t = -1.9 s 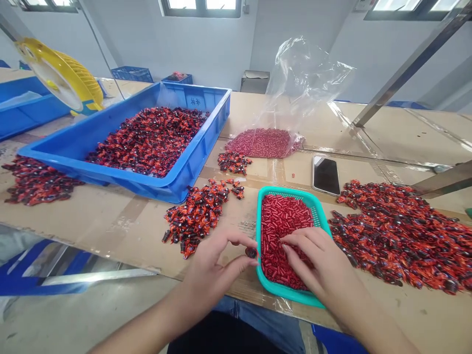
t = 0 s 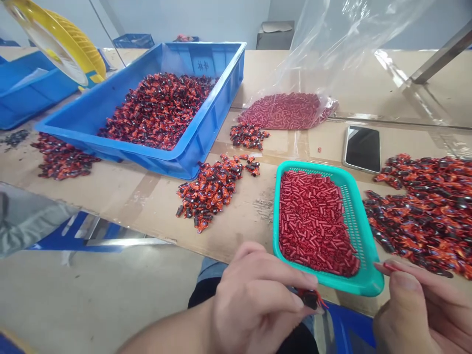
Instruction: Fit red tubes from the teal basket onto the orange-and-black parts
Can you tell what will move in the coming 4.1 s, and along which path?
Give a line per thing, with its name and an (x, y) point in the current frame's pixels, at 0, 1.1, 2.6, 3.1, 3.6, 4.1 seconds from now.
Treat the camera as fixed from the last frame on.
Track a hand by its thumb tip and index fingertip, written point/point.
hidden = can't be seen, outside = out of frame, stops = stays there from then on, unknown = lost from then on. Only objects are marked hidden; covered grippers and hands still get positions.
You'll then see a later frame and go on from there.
orange-and-black part: (310, 298) (308, 306) (319, 310) hidden hidden hidden
left hand: (314, 305)/(306, 317) (307, 307)/(286, 337) (310, 307)/(309, 333) (288, 256)/(278, 256) (259, 175)/(260, 172) (259, 184)/(262, 182)

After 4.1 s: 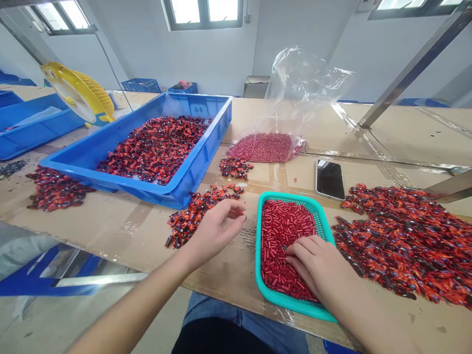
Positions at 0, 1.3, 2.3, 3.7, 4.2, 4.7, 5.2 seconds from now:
orange-and-black part: hidden hidden (249, 244) (277, 324) (297, 308) hidden hidden
left hand: (243, 215)/(246, 212) (271, 348)/(280, 348) (248, 243)/(253, 243) (256, 327)/(287, 320) (295, 316)/(292, 311) (253, 193)/(252, 183) (250, 231)/(252, 228)
right hand: (288, 250)/(287, 258) (277, 335)/(253, 304) (288, 250)/(286, 258) (276, 319)/(278, 324) (308, 314)/(276, 303) (368, 249)/(372, 236) (289, 240)/(285, 243)

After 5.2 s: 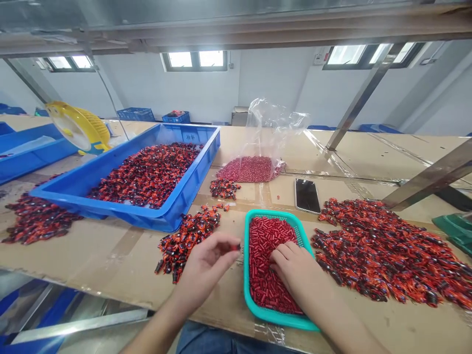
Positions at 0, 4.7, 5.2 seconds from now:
orange-and-black part: hidden (242, 313) (285, 302)
left hand: (237, 248)/(239, 245) (245, 316)/(241, 307) unknown

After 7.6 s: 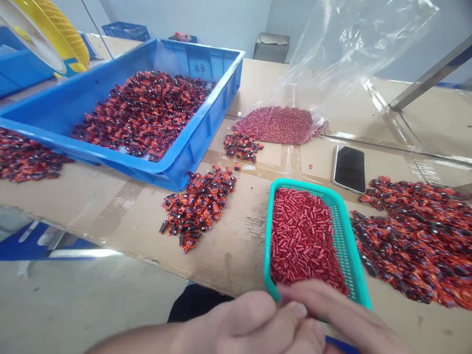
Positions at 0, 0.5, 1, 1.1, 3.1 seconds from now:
left hand: outside (269, 192)/(269, 195) (252, 172)/(252, 165) (253, 170)/(254, 167) (231, 179)/(236, 187)

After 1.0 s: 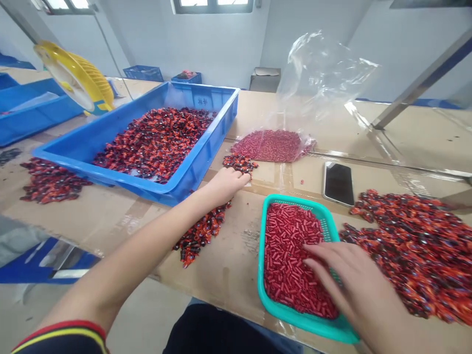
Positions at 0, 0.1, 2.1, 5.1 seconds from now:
left hand: (249, 189)/(249, 183) (248, 188)/(249, 185) (229, 196)/(234, 204) (224, 204)/(229, 207)
right hand: (316, 260)/(309, 247) (299, 253)/(293, 248) (364, 254)/(370, 246) (309, 264)/(302, 249)

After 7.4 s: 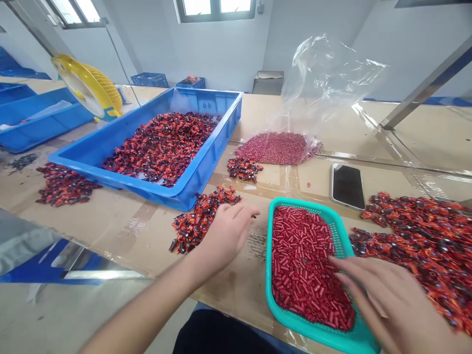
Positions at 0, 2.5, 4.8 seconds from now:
left hand: (249, 218)/(258, 220) (253, 197)/(250, 192) (238, 205)/(235, 204)
right hand: (344, 282)/(333, 260) (372, 263)/(377, 251) (377, 270)/(383, 253)

